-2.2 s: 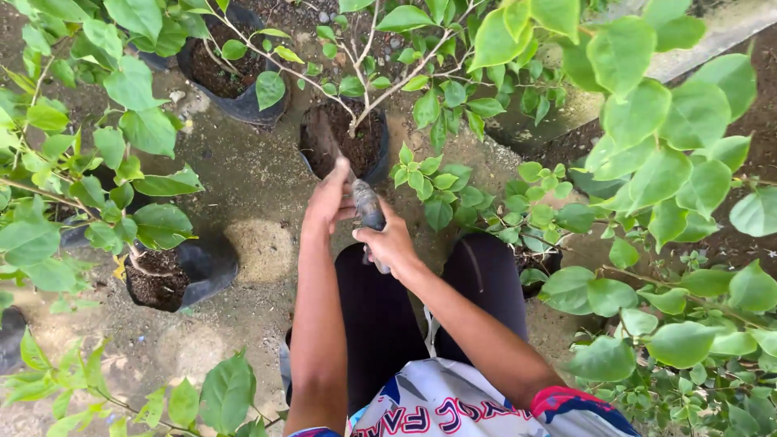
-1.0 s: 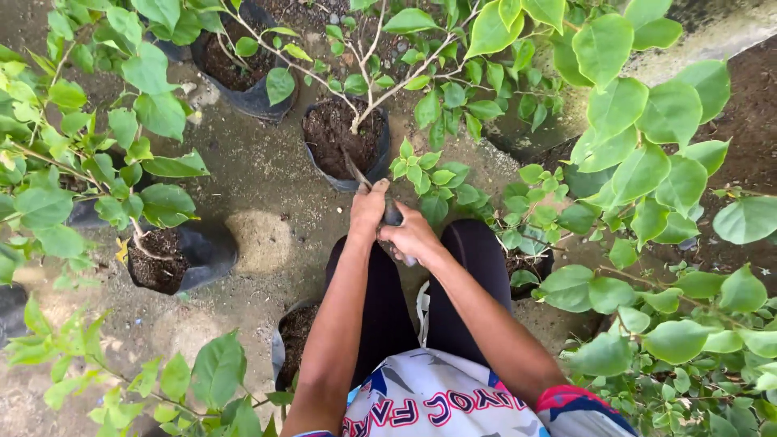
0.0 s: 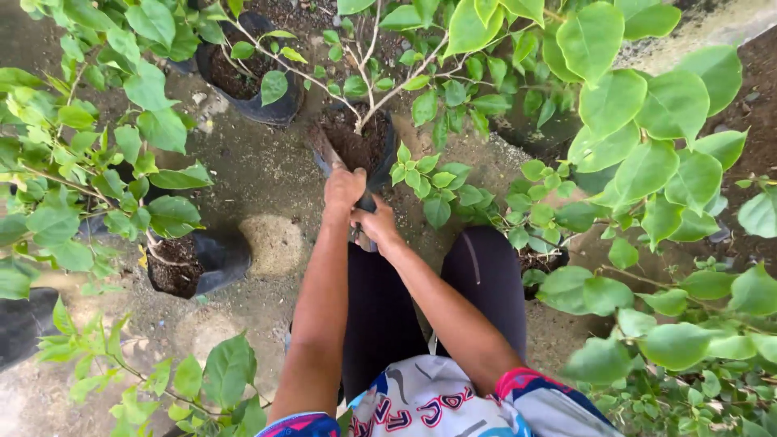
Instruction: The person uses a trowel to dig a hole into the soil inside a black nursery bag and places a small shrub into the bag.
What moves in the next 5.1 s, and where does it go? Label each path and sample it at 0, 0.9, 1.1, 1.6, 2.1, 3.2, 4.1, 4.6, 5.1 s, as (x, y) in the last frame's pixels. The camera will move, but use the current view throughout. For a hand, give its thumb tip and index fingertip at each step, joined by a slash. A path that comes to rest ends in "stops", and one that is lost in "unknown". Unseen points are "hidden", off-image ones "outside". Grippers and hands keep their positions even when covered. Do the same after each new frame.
long-bladed trowel with gray handle: (346, 185) (380, 189) (388, 187) (389, 177) (376, 196) (349, 185) (384, 180) (400, 151) (391, 159)
left hand: (357, 166)/(340, 165) (378, 180)/(387, 183) (377, 172)/(387, 169) (388, 177)/(400, 170) (370, 181)/(380, 176) (369, 174)/(356, 166) (367, 154)/(360, 152) (337, 126)/(324, 108) (345, 129)/(342, 106)
right hand: (350, 210)/(351, 201) (401, 217)/(393, 186) (399, 224)/(392, 184) (405, 195)/(398, 175) (405, 206)/(378, 189) (340, 204)/(345, 188) (389, 219)/(398, 184) (413, 191)/(419, 148) (400, 201)/(406, 157)

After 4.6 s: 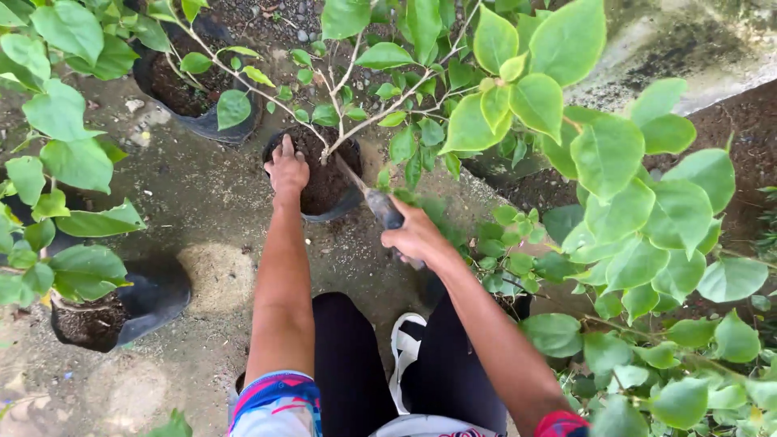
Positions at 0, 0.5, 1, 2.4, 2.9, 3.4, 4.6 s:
long-bladed trowel with gray handle: (374, 198) (362, 203) (356, 200) (364, 218) (367, 218) (358, 236) (326, 244)
left hand: (301, 156)/(286, 136) (309, 161)/(307, 135) (310, 164)/(307, 138) (322, 193)/(314, 173) (336, 210)/(327, 197) (323, 224)/(324, 215) (297, 229)/(299, 223)
right hand: (388, 243)/(394, 194) (371, 250)/(378, 200) (370, 247)/(374, 199) (364, 263)/(386, 218) (372, 265)/(386, 206) (373, 284)/(378, 228) (347, 280)/(338, 231)

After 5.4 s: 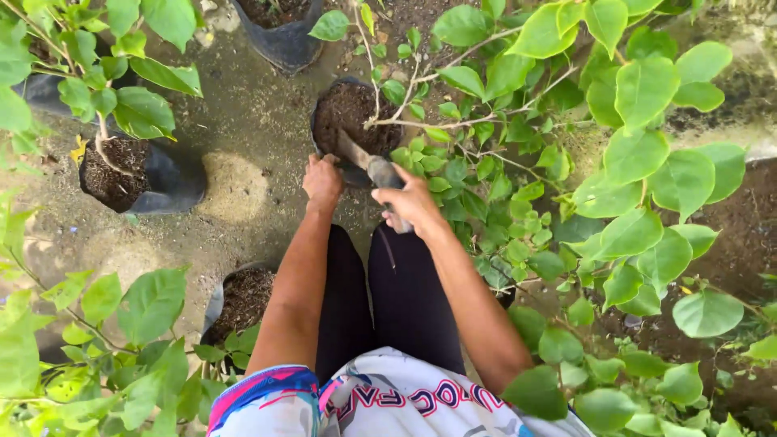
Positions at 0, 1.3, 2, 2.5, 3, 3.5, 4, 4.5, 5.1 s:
long-bladed trowel with gray handle: (374, 168) (361, 189) (290, 329) (295, 343) (279, 343) (293, 382) (296, 389) (285, 377) (303, 353)
left hand: (339, 174)/(337, 165) (333, 170)/(331, 168) (278, 343)/(268, 346) (274, 351)/(262, 352) (219, 337)/(207, 339) (217, 349)/(206, 351) (223, 345)/(212, 347) (221, 354)/(209, 358) (211, 342)/(199, 347)
right hand: (375, 195)/(394, 163) (374, 227)/(371, 192) (342, 346)/(302, 313) (330, 358)/(292, 328) (331, 357)/(286, 328) (337, 392)/(287, 378) (336, 391)/(288, 381) (330, 386)/(287, 358) (333, 378)/(321, 337)

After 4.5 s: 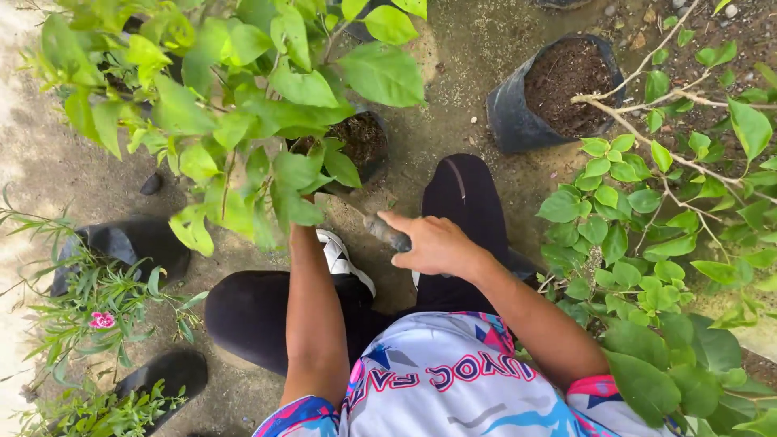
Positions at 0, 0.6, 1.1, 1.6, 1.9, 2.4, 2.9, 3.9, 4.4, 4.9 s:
long-bladed trowel with gray handle: (371, 223) (403, 219) (370, 185) (393, 181) (381, 206) (396, 188) (379, 199) (399, 187) (378, 214) (395, 200)
left hand: (303, 168)/(291, 162) (305, 151)/(291, 147) (278, 128)/(263, 127) (280, 123)/(264, 122) (291, 134)/(275, 133) (318, 155)/(304, 151) (379, 164)/(363, 160) (387, 165)/(386, 182) (373, 186)/(381, 195) (382, 182)/(402, 192)
right hand: (401, 263)/(383, 211) (418, 258)/(420, 221) (387, 228)/(377, 178) (414, 231)/(413, 181) (399, 247)/(385, 206) (412, 233)/(413, 183) (388, 246)/(382, 199) (413, 229)/(416, 179) (391, 246)/(374, 212) (430, 235)/(399, 191)

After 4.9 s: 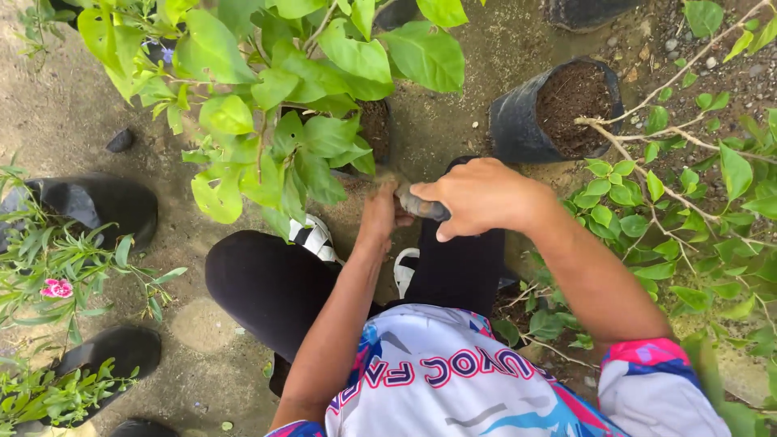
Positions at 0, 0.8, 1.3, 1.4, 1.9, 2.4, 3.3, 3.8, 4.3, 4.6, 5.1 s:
long-bladed trowel with gray handle: (407, 197) (410, 186) (403, 193) (405, 187) (413, 201) (376, 216) (337, 206) (437, 192) (376, 156) (403, 162) (385, 164)
black nursery bag with leafy light-green shrub: (351, 134) (351, 134) (351, 134) (351, 134) (354, 155) (355, 133) (347, 129) (343, 129) (343, 133) stops
left hand: (390, 176)/(407, 189) (398, 170)/(417, 179) (385, 172)/(404, 183) (385, 173)/(403, 186) (353, 164)/(344, 153) (330, 169)/(319, 157) (307, 143)/(295, 131) (302, 128)/(287, 116) (295, 96)/(278, 84) (296, 92)/(279, 81) (301, 97)/(284, 85)
right hand: (447, 237)/(419, 189) (446, 216)/(408, 177) (442, 232)/(403, 186) (446, 232)/(404, 187) (440, 230)/(426, 187) (403, 236)/(376, 206) (354, 245)/(347, 199) (455, 236)/(451, 184) (393, 189)/(375, 150) (405, 190)/(415, 151) (384, 186)/(395, 153)

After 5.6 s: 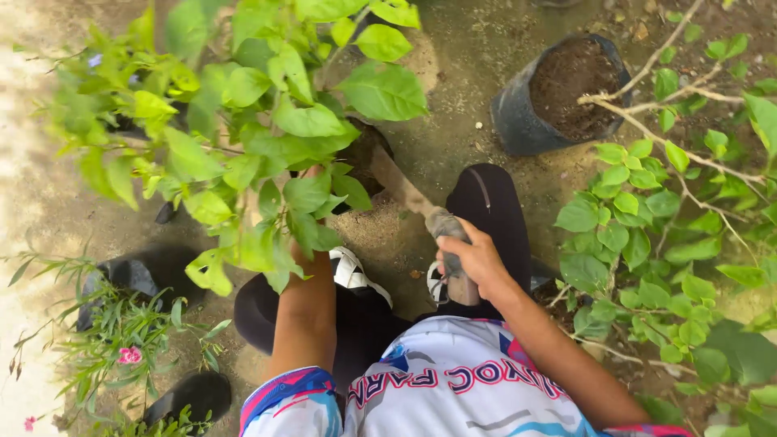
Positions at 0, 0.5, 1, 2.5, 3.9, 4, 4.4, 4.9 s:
long-bladed trowel with gray handle: (433, 217) (416, 211) (423, 195) (413, 208) (409, 228) (414, 234) (381, 211) (421, 226)
left hand: (320, 155)/(304, 147) (333, 166)/(318, 156) (378, 208)/(371, 197) (344, 209)/(339, 190) (316, 178)/(314, 173) (313, 167)/(312, 162) (318, 150)/(317, 145) (315, 152)/(313, 147)
right hand: (437, 239)/(437, 215) (440, 253)/(433, 207) (442, 228)/(435, 186) (453, 234)/(421, 196) (422, 261)/(422, 220) (428, 272)/(429, 222) (390, 250)/(389, 206) (425, 255)/(427, 229)

